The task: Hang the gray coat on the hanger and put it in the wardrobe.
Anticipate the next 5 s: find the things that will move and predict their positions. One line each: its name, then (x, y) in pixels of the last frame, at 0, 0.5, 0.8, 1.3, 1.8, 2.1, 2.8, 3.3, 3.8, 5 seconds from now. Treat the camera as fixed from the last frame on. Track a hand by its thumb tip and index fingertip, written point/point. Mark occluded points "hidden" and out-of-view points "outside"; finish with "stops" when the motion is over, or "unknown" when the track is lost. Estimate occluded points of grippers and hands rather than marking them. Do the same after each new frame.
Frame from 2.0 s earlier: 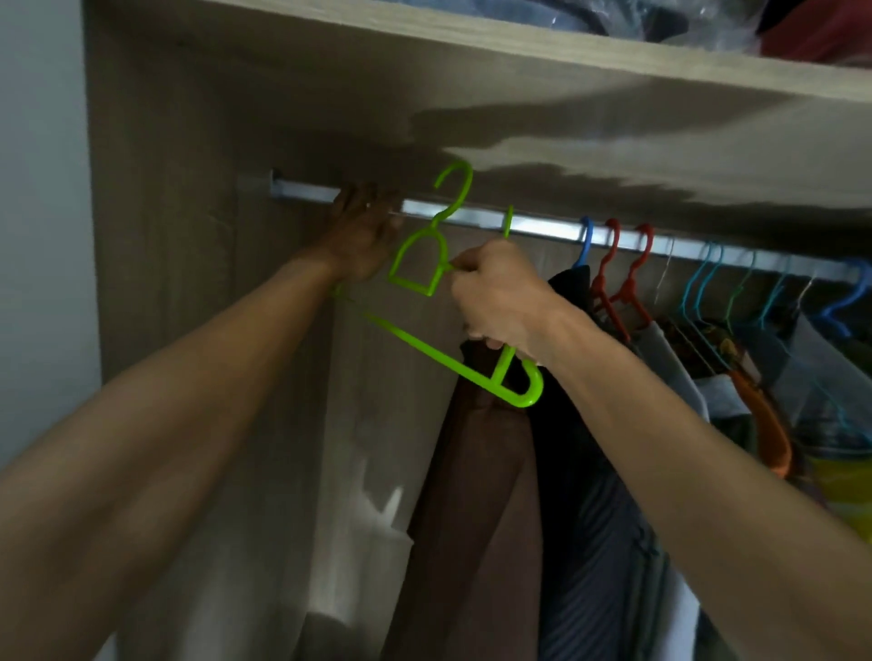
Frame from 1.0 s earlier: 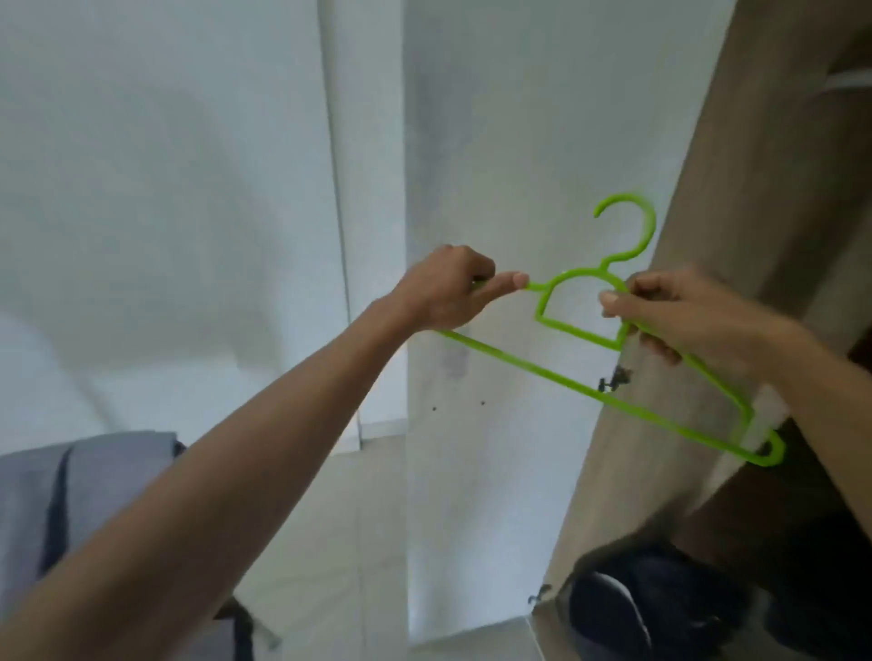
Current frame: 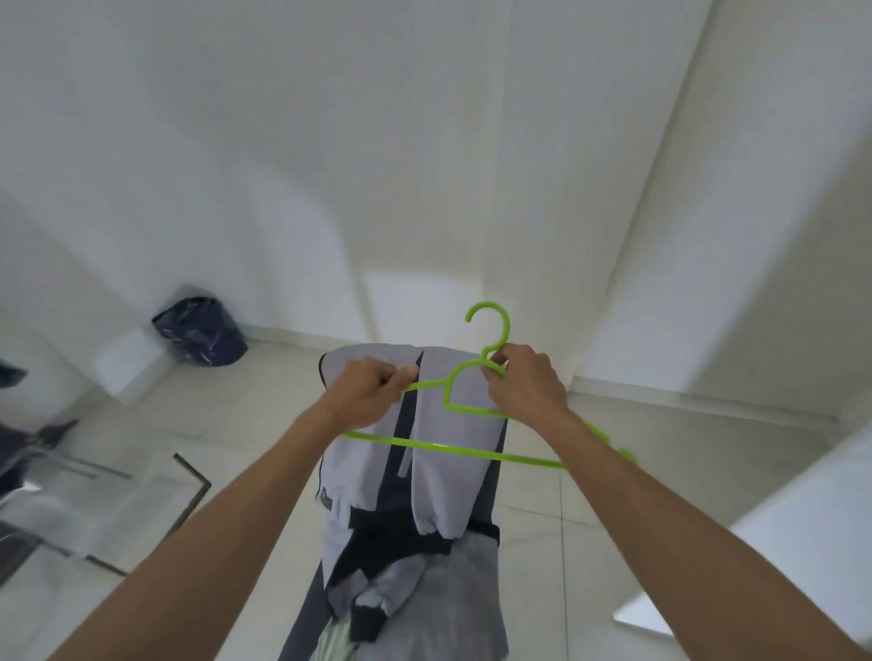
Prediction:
green plastic hanger: (474, 409) (468, 360) (460, 366) (461, 341) (480, 284) (599, 289) outside outside (645, 369) (631, 341)
gray jacket with navy stripe: (406, 470) (406, 470) (406, 470) (416, 405) (387, 393) (427, 434) (581, 508) (672, 518) (548, 521) (466, 516)
left hand: (413, 364)/(389, 401) (401, 330)/(388, 335) (407, 337)/(373, 358) (391, 312)/(385, 315) (413, 296)/(417, 306) (454, 286)/(469, 277) (498, 343)/(516, 261) (577, 229)/(575, 263) (638, 203)/(606, 228) (542, 235)/(502, 277)
right hand: (484, 367)/(489, 367) (467, 334)/(485, 341) (456, 351)/(477, 354) (472, 324)/(475, 330) (474, 279)/(463, 290) (552, 246)/(543, 303) (804, 169)/(712, 201) outside/(806, 209) (635, 335)/(640, 353) (592, 303)/(630, 250)

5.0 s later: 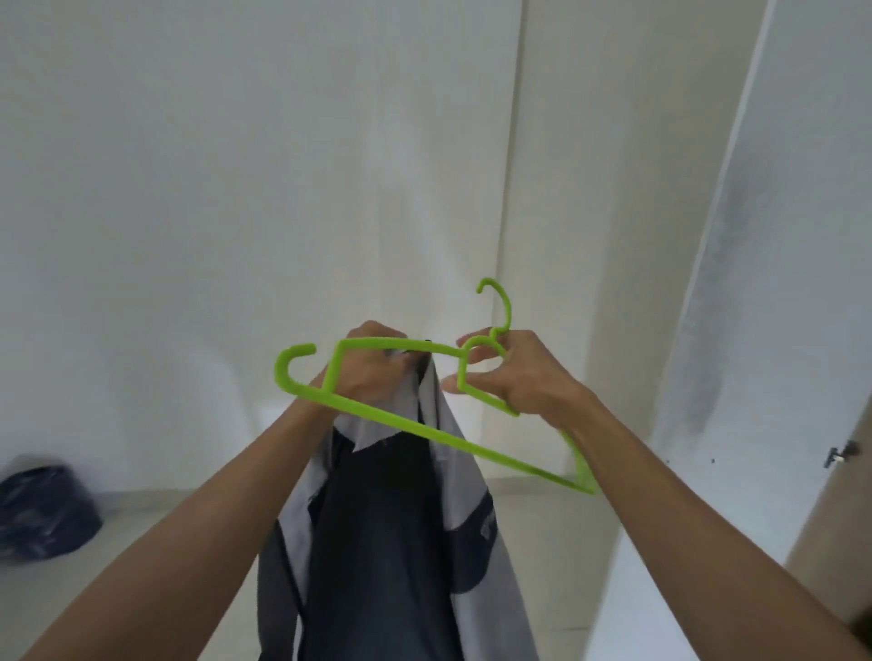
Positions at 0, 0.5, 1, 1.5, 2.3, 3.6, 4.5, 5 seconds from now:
green plastic hanger: (470, 398) (435, 367) (437, 361) (431, 344) (374, 336) (333, 353) (365, 304) (374, 301)
gray jacket with navy stripe: (395, 518) (377, 507) (370, 479) (350, 478) (297, 475) (351, 455) (365, 433) (371, 440)
left hand: (416, 348)/(397, 373) (402, 389)/(383, 389) (336, 333)/(307, 342) (285, 351)/(277, 343) (308, 304)/(263, 337) (287, 312)/(214, 346) (320, 250)/(286, 312) (330, 235)/(298, 293)
right hand: (445, 379)/(461, 351) (466, 361)/(439, 352) (479, 320)/(457, 324) (457, 298)/(453, 281) (398, 299)/(395, 300) (463, 281)/(467, 317) (405, 349)/(428, 364) (374, 199)/(373, 234)

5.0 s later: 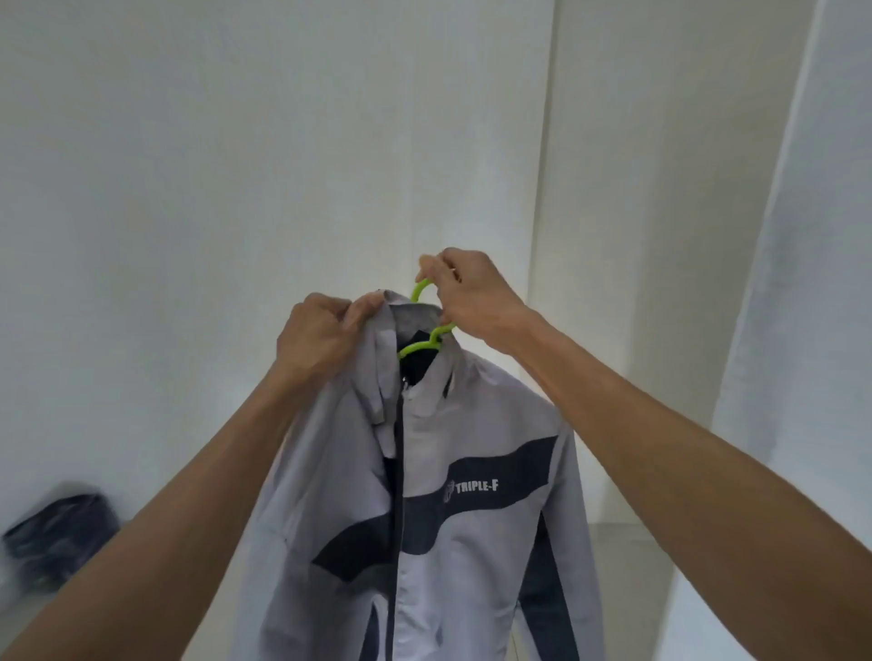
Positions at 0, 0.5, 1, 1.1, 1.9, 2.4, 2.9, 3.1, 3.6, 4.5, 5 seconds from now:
green plastic hanger: (420, 350) (445, 342) (497, 374) (509, 364) (489, 379) (448, 382) (445, 388) (441, 404) (469, 382) (402, 348) (351, 356)
gray jacket with navy stripe: (416, 491) (451, 505) (492, 501) (481, 498) (430, 499) (447, 504) (441, 511) (434, 523) (439, 505) (387, 491) (356, 501)
left hand: (379, 288)/(347, 341) (399, 369)/(358, 364) (353, 306)/(347, 340) (359, 319)/(341, 354) (339, 333)/(305, 380) (390, 333)/(390, 340) (412, 340)/(394, 360) (422, 324)/(400, 362) (342, 413)/(311, 430) (349, 324)/(320, 348) (301, 337)/(290, 355)
right hand: (423, 254)/(421, 287) (456, 218)/(454, 231) (504, 224)/(502, 244) (530, 208)/(532, 226) (495, 225)/(490, 245) (424, 229)/(429, 249) (439, 236)/(440, 252) (411, 252)/(412, 268) (454, 231)/(452, 247) (515, 427)/(529, 369) (544, 420)/(541, 392)

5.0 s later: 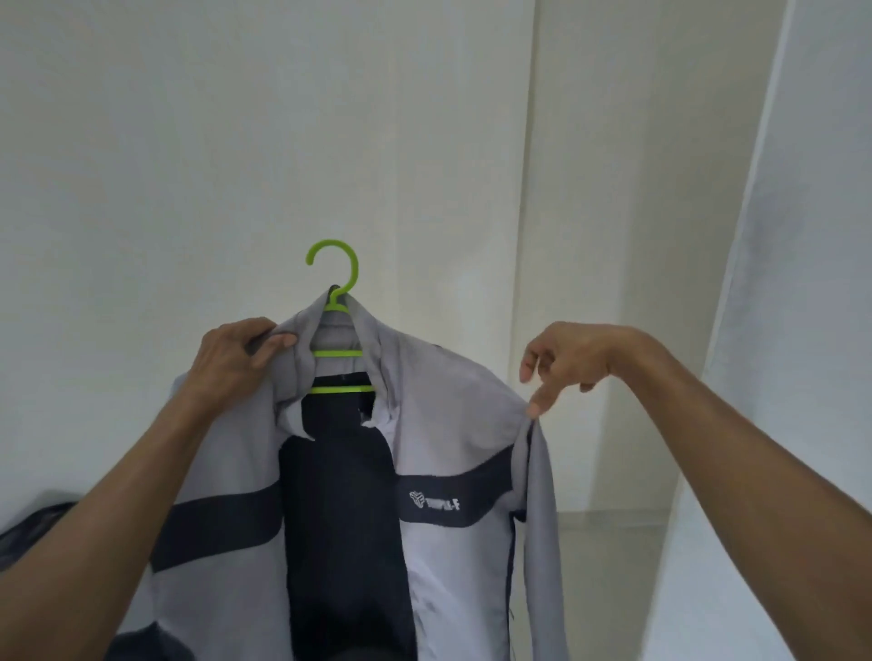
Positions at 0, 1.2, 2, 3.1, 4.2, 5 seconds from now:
green plastic hanger: (338, 353) (392, 346) (591, 320) outside outside outside
gray jacket with navy stripe: (347, 497) (388, 487) (541, 482) outside outside outside
left hand: (287, 335)/(276, 353) (338, 314)/(315, 351) (442, 332)/(456, 316) outside outside outside
right hand: (532, 411)/(528, 384) (467, 329)/(499, 348) (688, 314)/(728, 343) outside outside outside

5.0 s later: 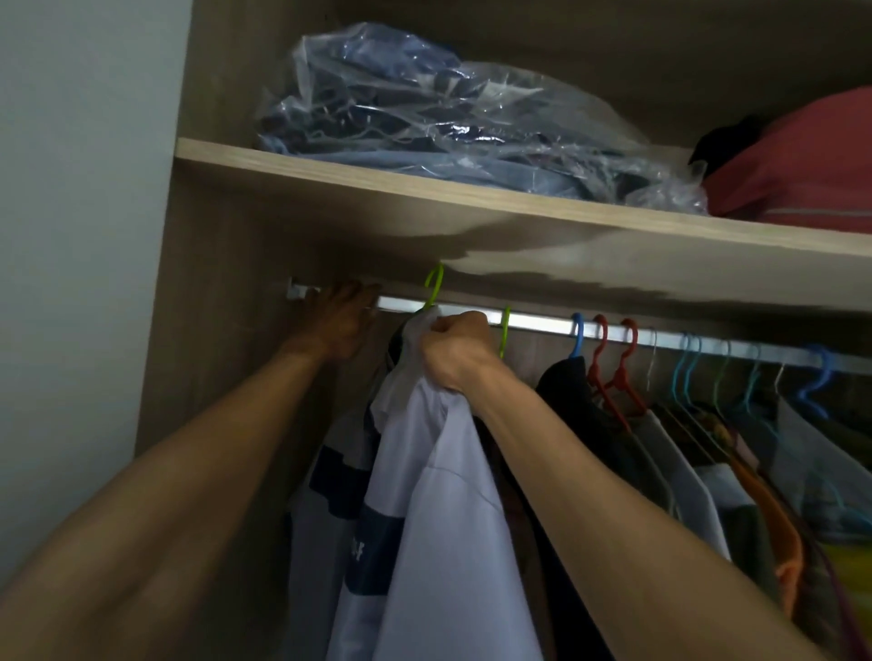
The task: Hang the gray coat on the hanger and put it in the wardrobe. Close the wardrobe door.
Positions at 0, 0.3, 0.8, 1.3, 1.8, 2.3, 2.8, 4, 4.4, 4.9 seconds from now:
green plastic hanger: (431, 297) (418, 320) (416, 322) (416, 322) (416, 322) (416, 322) (416, 322) hidden hidden hidden
gray jacket with navy stripe: (416, 511) (387, 525) (338, 552) outside outside outside outside hidden hidden hidden
white wardrobe door with blue sticker: (75, 300) (75, 300) (75, 300) (75, 300) (75, 300) hidden hidden (427, 605) outside outside
left hand: (371, 310)/(375, 285) (370, 313)/(378, 283) (364, 320)/(375, 282) (308, 376)/(305, 330) unknown
right hand: (433, 314)/(429, 346) (390, 354)/(405, 356) (367, 389)/(390, 360) (389, 429)/(394, 400) unknown

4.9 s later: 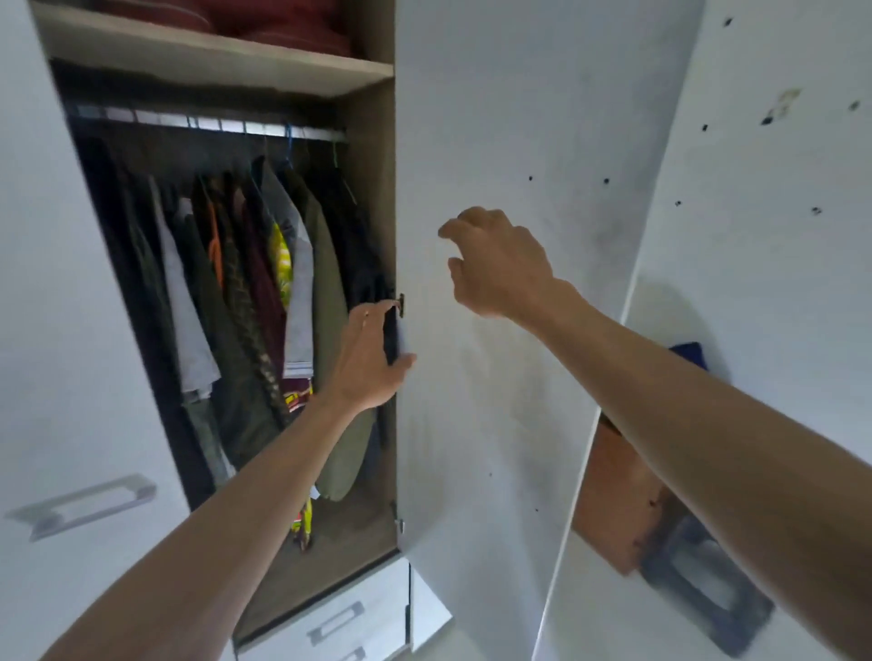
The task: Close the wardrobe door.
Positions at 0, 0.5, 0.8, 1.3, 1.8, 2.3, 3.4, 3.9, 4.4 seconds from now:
mirrored wardrobe door: (518, 334) (556, 282) (582, 280) (452, 332) (293, 283) (280, 275) (387, 315) stops
left hand: (415, 350)/(385, 299) (651, 353)/(577, 264) (622, 364)/(552, 275) (379, 371)/(354, 314) (211, 328)/(109, 227) (175, 315)/(116, 217) (43, 491)/outside (72, 531)/outside (360, 391)/(344, 358)
right hand: (458, 257)/(443, 226) (638, 201)/(636, 135) (627, 180)/(638, 119) (357, 197)/(368, 107) (215, 210)/(182, 127) (188, 212)/(162, 155) (116, 331)/(78, 286) (134, 407)/(93, 378) (393, 311)/(385, 304)

